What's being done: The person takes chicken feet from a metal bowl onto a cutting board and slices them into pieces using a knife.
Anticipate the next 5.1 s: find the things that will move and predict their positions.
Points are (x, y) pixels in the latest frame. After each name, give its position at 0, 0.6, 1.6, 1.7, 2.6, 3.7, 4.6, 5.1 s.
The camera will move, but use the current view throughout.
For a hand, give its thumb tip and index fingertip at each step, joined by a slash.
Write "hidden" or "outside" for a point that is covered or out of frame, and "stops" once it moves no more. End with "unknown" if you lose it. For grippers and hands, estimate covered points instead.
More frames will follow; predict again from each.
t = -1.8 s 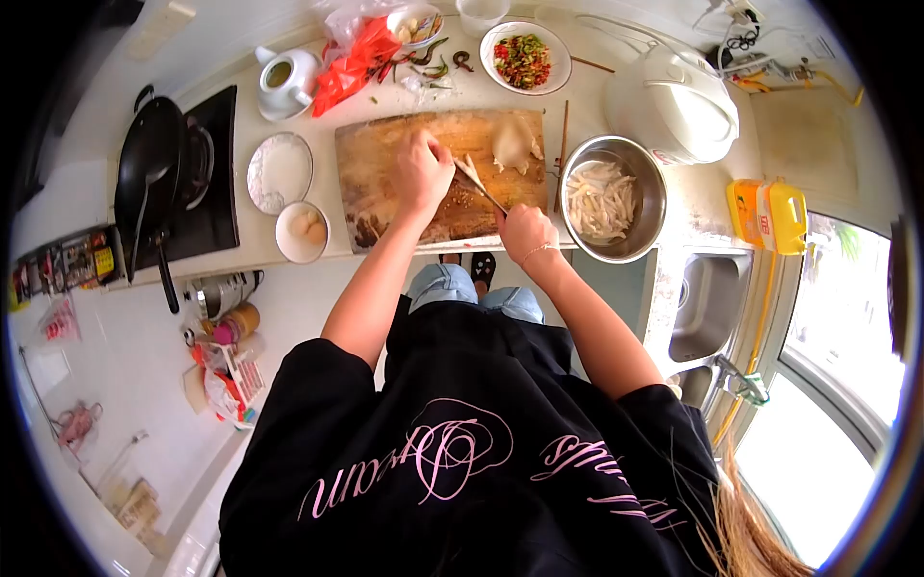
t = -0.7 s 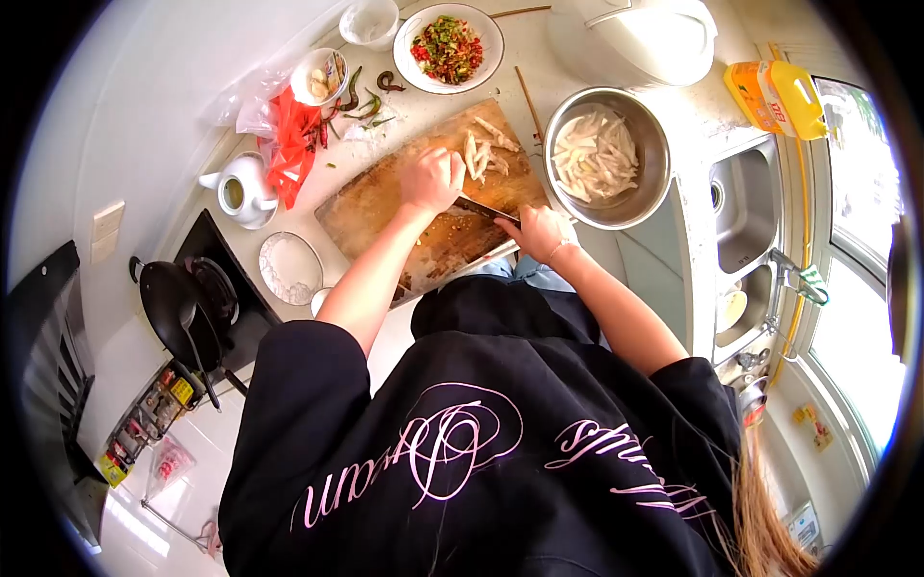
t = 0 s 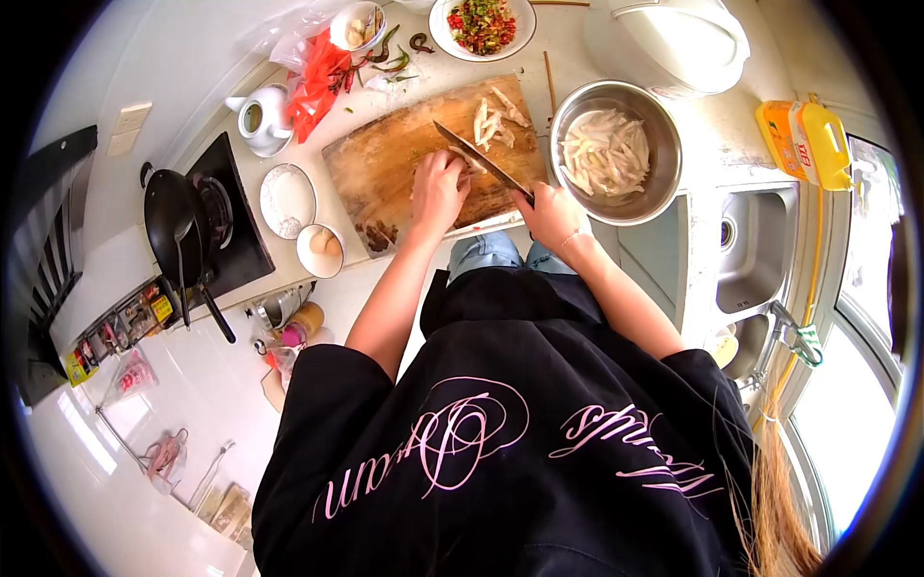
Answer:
steel cleaver: (478, 157) (468, 167) (685, 177) (687, 180) (472, 166) (483, 177) (481, 179) (483, 165)
pale chicken foot: hidden hidden hidden hidden (400, 160) (480, 160) stops
left hand: (464, 179)/(462, 171) (470, 187)/(466, 179) (585, 148)/(589, 143) (591, 144)/(595, 140) (403, 152)/(390, 156) (441, 110)/(441, 117) (455, 123)/(443, 148) (469, 106)/(455, 136)
right hand: (516, 193)/(539, 205) (508, 198)/(529, 205) (670, 233)/(664, 246) (671, 235)/(665, 249) (513, 207)/(531, 210) (513, 204)/(534, 207) (510, 207)/(528, 208) (508, 194)/(530, 205)

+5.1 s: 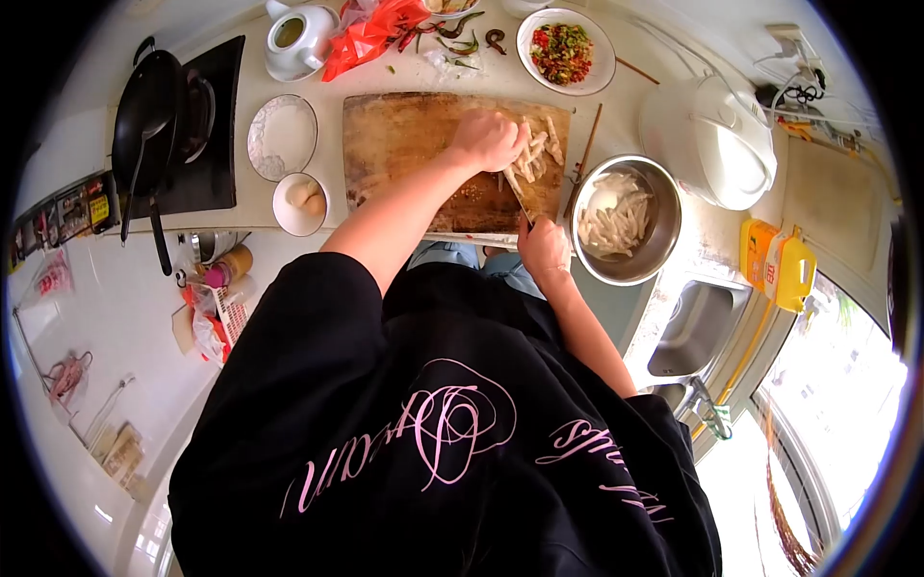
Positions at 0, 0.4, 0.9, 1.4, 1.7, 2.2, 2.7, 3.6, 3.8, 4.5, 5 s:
steel cleaver: (513, 185) (516, 174) (516, 188) (600, 178) (663, 224) (685, 280) (681, 274) (700, 266) (689, 269) (542, 186) (499, 195)
left hand: (529, 127)/(498, 147) (505, 91)/(497, 94) (493, 168)/(488, 154) (506, 139)/(503, 141) (511, 118)/(514, 116) (609, 237)/(617, 222) (620, 226)/(618, 225) (619, 210)/(620, 202) (643, 216)/(647, 209) (503, 190)/(498, 153) (460, 144)/(452, 142)
right hand: (522, 219)/(536, 237) (522, 212)/(536, 233) (531, 232)/(546, 255) (585, 238)/(584, 249) (633, 270)/(621, 284) (648, 315)/(638, 313) (651, 313)/(639, 318) (660, 302)/(644, 306) (652, 303)/(638, 310) (558, 242)/(558, 254) (525, 240)/(537, 252)

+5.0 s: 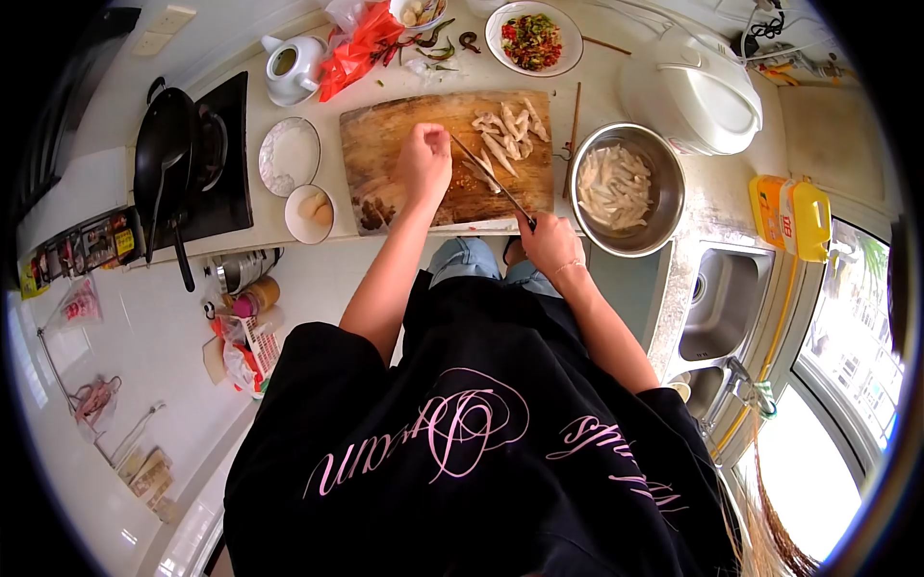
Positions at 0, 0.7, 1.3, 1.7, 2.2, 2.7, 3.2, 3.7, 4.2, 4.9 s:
steel cleaver: (488, 176) (492, 189) (491, 179) (491, 179) (493, 183) (495, 160) (490, 157) (669, 198) (704, 258) (513, 170)
left hand: (444, 134)/(437, 134) (474, 118)/(467, 134) (480, 109)/(473, 125) (485, 110)/(476, 127) (490, 111)/(478, 129) (475, 171)/(476, 155) (479, 180)/(466, 172) (548, 126)/(543, 128) (626, 205)/(624, 197) (436, 131)/(441, 137)
right hand: (519, 215)/(535, 229) (515, 217)/(531, 233) (512, 214)/(528, 226) (507, 212)/(522, 225) (506, 215)/(523, 227) (511, 207)/(528, 221) (508, 203)/(526, 220) (643, 246)/(632, 269) (671, 290)/(656, 310) (535, 216)/(545, 233)

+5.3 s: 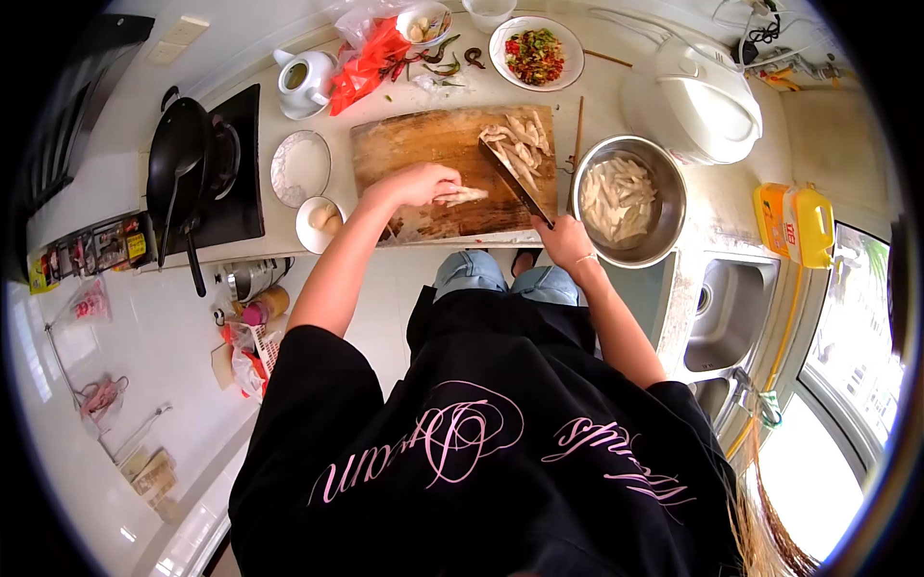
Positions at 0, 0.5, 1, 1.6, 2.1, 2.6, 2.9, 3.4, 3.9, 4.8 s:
steel cleaver: (511, 179) (510, 184) (502, 194) (496, 190) (503, 192) (503, 198) (502, 200) (497, 176) (490, 166) (687, 257)
pale chicken foot: (461, 195) (481, 170) (476, 172) (488, 177) (488, 177) (488, 177) (488, 177) (479, 172) hidden hidden
left hand: (454, 188)/(450, 193) (464, 160)/(460, 152) (457, 172)/(454, 161) (450, 125)/(456, 131) (488, 150)/(477, 168) (495, 158)/(479, 172) (500, 149)/(481, 162) (472, 172)/(466, 164) (479, 186)/(474, 178) (621, 189)/(623, 182)
right hand: (532, 218)/(550, 237) (529, 225)/(540, 254) (526, 223)/(553, 242) (524, 208)/(552, 215) (529, 210)/(549, 216) (532, 223)/(546, 228) (533, 226)/(541, 230) (521, 214)/(542, 235) (517, 206)/(533, 212) (658, 293)/(646, 318)

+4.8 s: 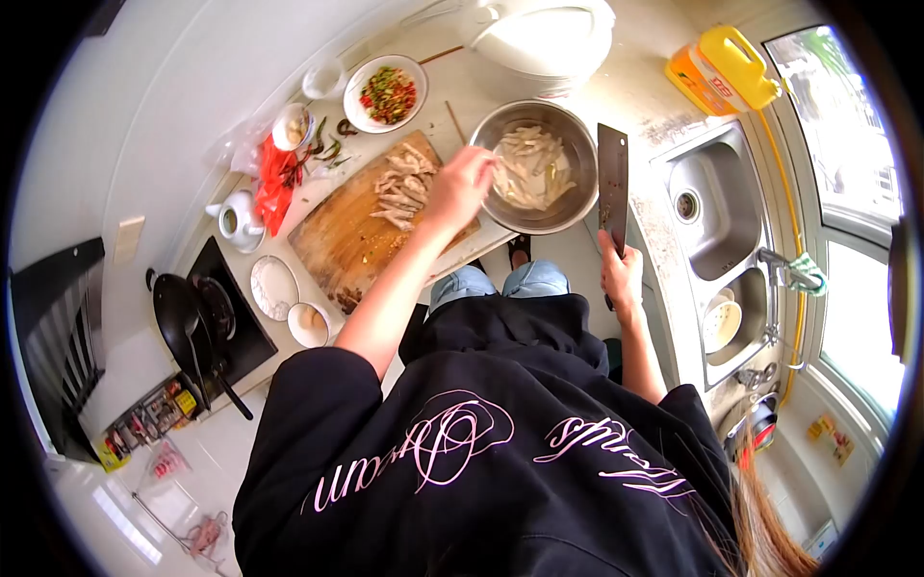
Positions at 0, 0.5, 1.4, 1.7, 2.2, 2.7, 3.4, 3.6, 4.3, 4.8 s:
steel cleaver: (612, 183) (605, 170) (403, 217) (402, 211) (389, 230) (404, 235) (415, 247) (415, 246) (406, 220) (407, 231)
pale chicken foot: hidden hidden (343, 234) (388, 228) (402, 234) (406, 226) (407, 230) (407, 230) (407, 230) (397, 220)
left hand: (494, 168)/(493, 161) (538, 195)/(537, 173) (338, 229)/(337, 240) (400, 233)/(386, 239) (395, 229)/(398, 233) (390, 233)/(392, 237) (392, 207)/(390, 218) (393, 207)/(389, 218) (356, 211)/(355, 210) (396, 237)/(388, 231)
right hand: (602, 235)/(605, 265) (600, 224)/(606, 253) (430, 241)/(461, 244) (428, 234)/(464, 239) (413, 254)/(449, 261) (428, 259)/(459, 259) (436, 264)/(454, 268) (441, 262)/(458, 267) (436, 249)/(463, 249) (441, 253)/(469, 254)

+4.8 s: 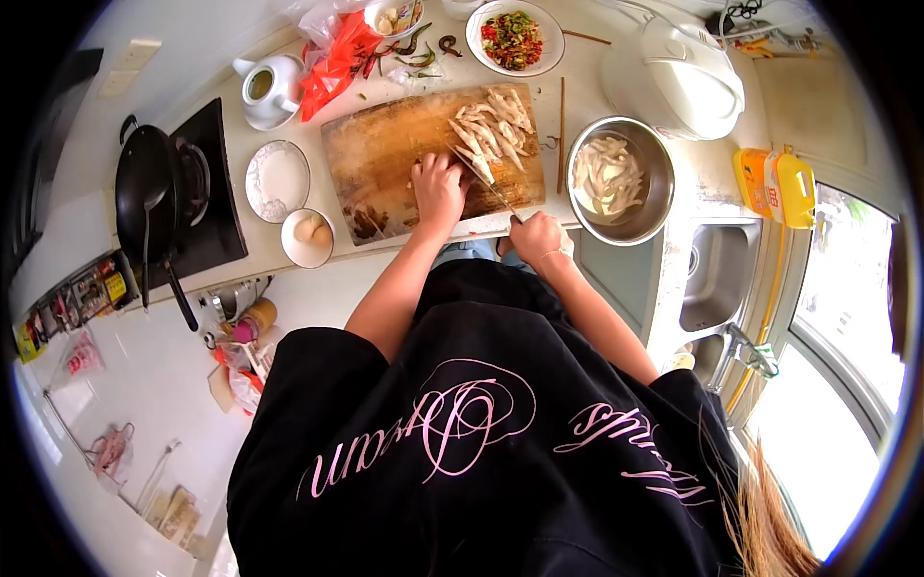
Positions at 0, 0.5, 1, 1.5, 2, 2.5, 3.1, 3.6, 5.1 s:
steel cleaver: (482, 180) (496, 178) (557, 175) (673, 208) (697, 217) (482, 168) (476, 157) (472, 180) (478, 189)
pale chicken foot: hidden hidden hidden hidden (630, 177) (420, 133) (462, 172) (467, 170) (469, 178)
left hand: (465, 181)/(460, 171) (470, 184)/(466, 182) (469, 156)/(464, 147) (611, 178)/(613, 176) (623, 176)/(611, 175) (416, 141)/(411, 142) (451, 176)/(442, 188) (455, 167)/(453, 172) (480, 130)/(471, 138)
right hand: (513, 219)/(533, 230) (521, 229)/(539, 229) (567, 222)/(572, 232) (645, 248)/(636, 274) (666, 251)/(659, 277) (515, 209)/(524, 226) (498, 197)/(523, 216) (490, 207)/(508, 219) (504, 216)/(505, 221)

